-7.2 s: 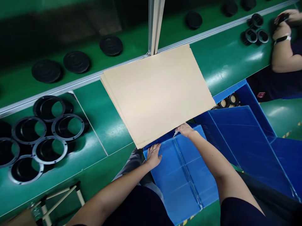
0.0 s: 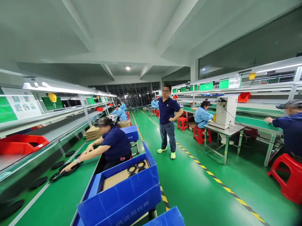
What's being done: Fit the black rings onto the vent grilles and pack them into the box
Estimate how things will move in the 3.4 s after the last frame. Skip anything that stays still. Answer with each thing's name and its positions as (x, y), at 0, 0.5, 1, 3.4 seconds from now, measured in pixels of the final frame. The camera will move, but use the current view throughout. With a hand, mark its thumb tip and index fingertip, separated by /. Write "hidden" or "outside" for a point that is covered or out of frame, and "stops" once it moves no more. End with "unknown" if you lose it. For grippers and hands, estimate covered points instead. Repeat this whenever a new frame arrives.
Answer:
blue corrugated plastic box: (165, 219) (165, 219) outside outside

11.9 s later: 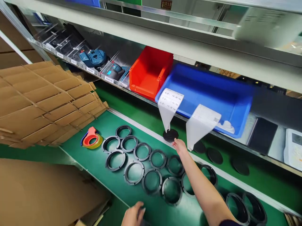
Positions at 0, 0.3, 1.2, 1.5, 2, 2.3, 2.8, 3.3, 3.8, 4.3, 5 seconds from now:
round black vent grille: (170, 135) (194, 181) outside outside outside outside outside outside outside outside (172, 193)
left hand: (144, 210)/(147, 207) (177, 188)/(183, 185) outside outside outside outside outside outside outside outside outside
right hand: (174, 136)/(176, 140) (215, 201)/(212, 201) outside outside outside outside outside outside outside outside (169, 210)/(175, 181)

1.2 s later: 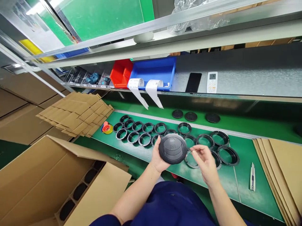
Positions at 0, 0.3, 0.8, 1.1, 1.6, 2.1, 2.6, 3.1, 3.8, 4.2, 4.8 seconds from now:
round black vent grille: (173, 149) (174, 155) (174, 156) (174, 155) (174, 154) (173, 152) (173, 150) (166, 159) (157, 143) stops
round black vent grille: (177, 114) (177, 114) (177, 114) (177, 114) (177, 114) (177, 114) (177, 114) (177, 114) (177, 114) (177, 114) (171, 123)
left hand: (159, 136)/(176, 136) (163, 141)/(178, 144) (163, 141)/(177, 143) (163, 140)/(176, 144) (166, 139)/(176, 145) (164, 137)/(176, 140) (165, 136)/(177, 139) (162, 149)/(169, 152) (144, 160)/(147, 160) (141, 158)/(142, 157) (135, 153)/(136, 153)
right hand: (193, 153)/(192, 148) (184, 155)/(179, 144) (195, 150)/(188, 144) (194, 148)/(187, 144) (192, 148)/(185, 143) (190, 145)/(183, 142) (191, 144)/(184, 141) (168, 172)/(166, 157) (154, 150)/(156, 135) (150, 147)/(152, 138) unknown

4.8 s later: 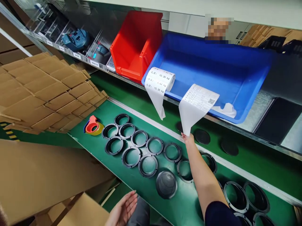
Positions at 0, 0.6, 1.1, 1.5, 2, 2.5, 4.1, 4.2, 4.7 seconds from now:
round black vent grille: (186, 147) (182, 187) (197, 219) outside outside outside (199, 217) stops
round black vent grille: (202, 136) (202, 136) (202, 136) (202, 136) (202, 136) (202, 136) (191, 130) (189, 132) (201, 208)
left hand: (132, 197)/(134, 193) (175, 198)/(196, 200) outside outside outside outside (146, 197)/(148, 193) (150, 191)/(152, 187) (193, 189)/(210, 185)

